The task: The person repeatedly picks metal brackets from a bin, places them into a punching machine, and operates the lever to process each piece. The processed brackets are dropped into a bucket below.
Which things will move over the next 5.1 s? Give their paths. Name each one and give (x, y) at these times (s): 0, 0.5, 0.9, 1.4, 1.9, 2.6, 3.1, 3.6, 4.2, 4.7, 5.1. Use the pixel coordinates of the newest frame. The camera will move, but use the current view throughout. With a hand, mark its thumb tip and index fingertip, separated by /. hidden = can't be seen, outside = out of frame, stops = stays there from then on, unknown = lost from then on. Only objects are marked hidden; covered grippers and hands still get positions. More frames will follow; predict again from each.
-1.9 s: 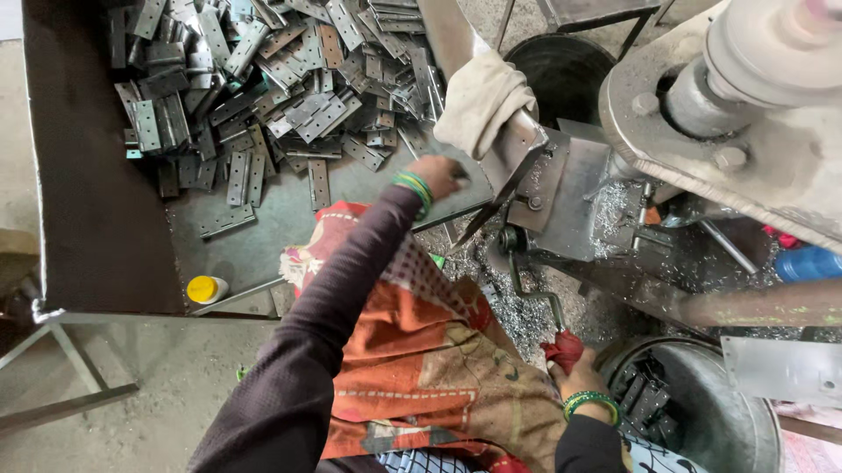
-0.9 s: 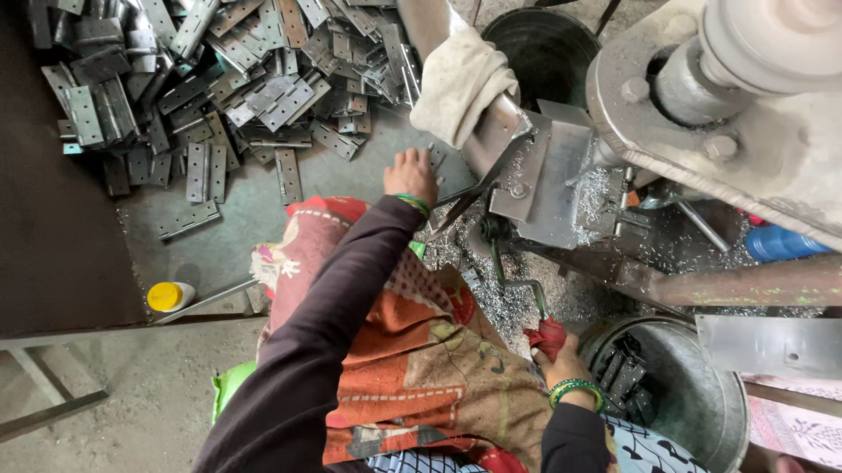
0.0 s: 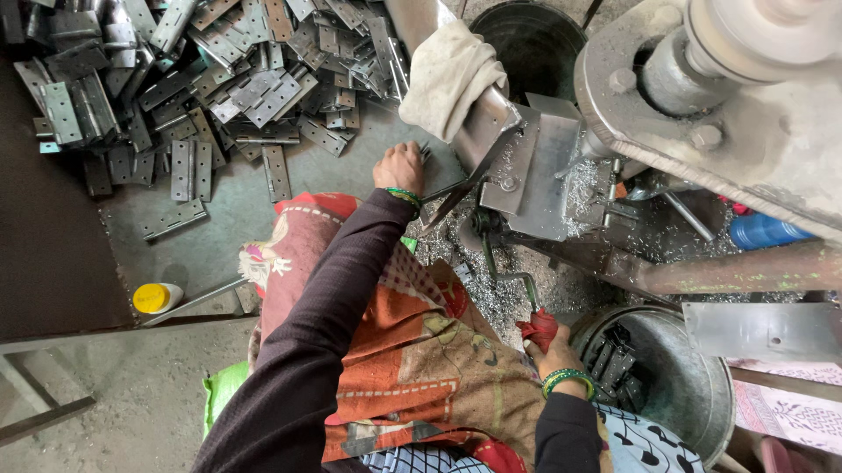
steel hinge bracket: (416, 155) (435, 177) (513, 205) (532, 202) (533, 184) (532, 188) (532, 188) (533, 188) (534, 189) (533, 189) (537, 175)
lever with red cloth-wrapped handle: (539, 328) (539, 327) (540, 328) (540, 328) (553, 321) (552, 320) (554, 320) (548, 323) (545, 324) (535, 327) (549, 322)
left hand: (413, 157)/(413, 152) (430, 182)/(419, 173) (514, 217)/(504, 202) (547, 233)/(535, 193) (542, 212)/(544, 171) (533, 221)/(536, 192) (529, 221)/(535, 191) (533, 222)/(535, 189) (529, 224)/(535, 196) (527, 225)/(531, 205) (531, 212)/(537, 189)

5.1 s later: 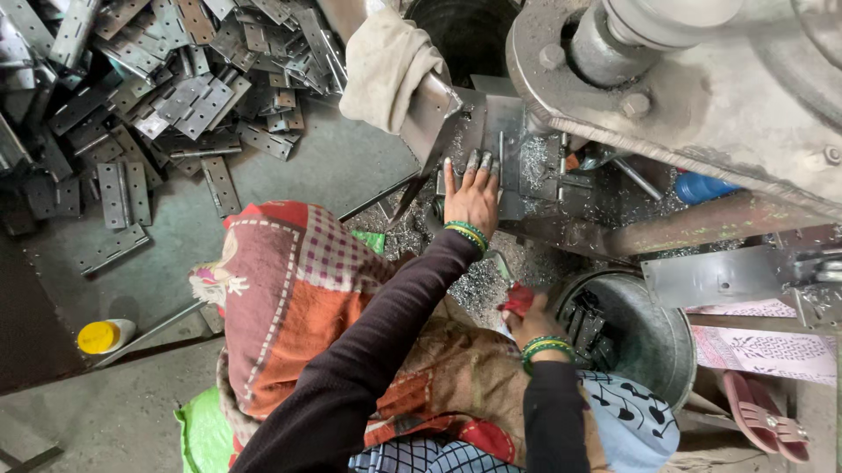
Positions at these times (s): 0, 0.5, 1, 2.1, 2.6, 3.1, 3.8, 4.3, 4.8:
steel hinge bracket: (487, 158) (489, 150) (489, 144) (491, 133) (491, 131) (492, 129) (492, 127) (491, 130) (508, 197)
left hand: (486, 195)/(490, 171) (487, 184)/(491, 158) (488, 172)/(492, 150) (492, 162)/(496, 139) (490, 161)/(496, 141) (490, 164)/(494, 141) (491, 164)/(495, 140) (495, 157)/(499, 132) (481, 224)/(490, 204)

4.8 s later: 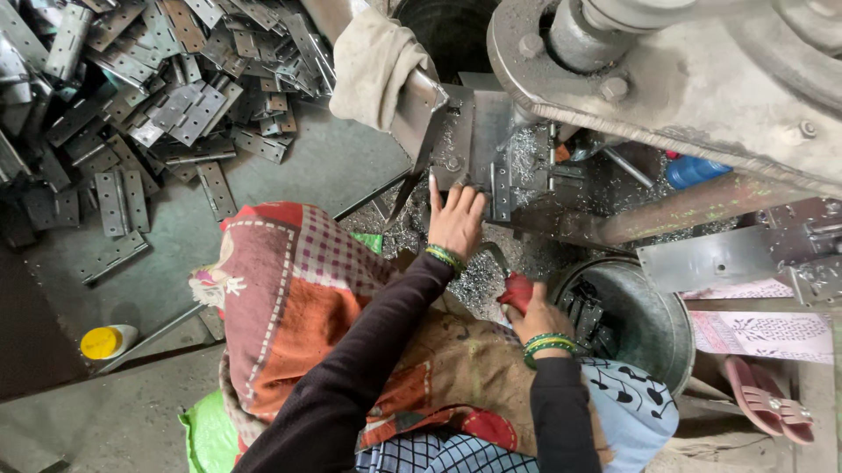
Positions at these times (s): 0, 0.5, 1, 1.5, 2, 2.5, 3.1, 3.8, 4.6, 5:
steel hinge bracket: (499, 188) (460, 101) (476, 165) stops
left hand: (474, 216)/(482, 195) (486, 145)/(482, 123) (491, 192)/(475, 155) (484, 192)/(481, 164) (487, 195)/(480, 162) (485, 198)/(480, 169) stops

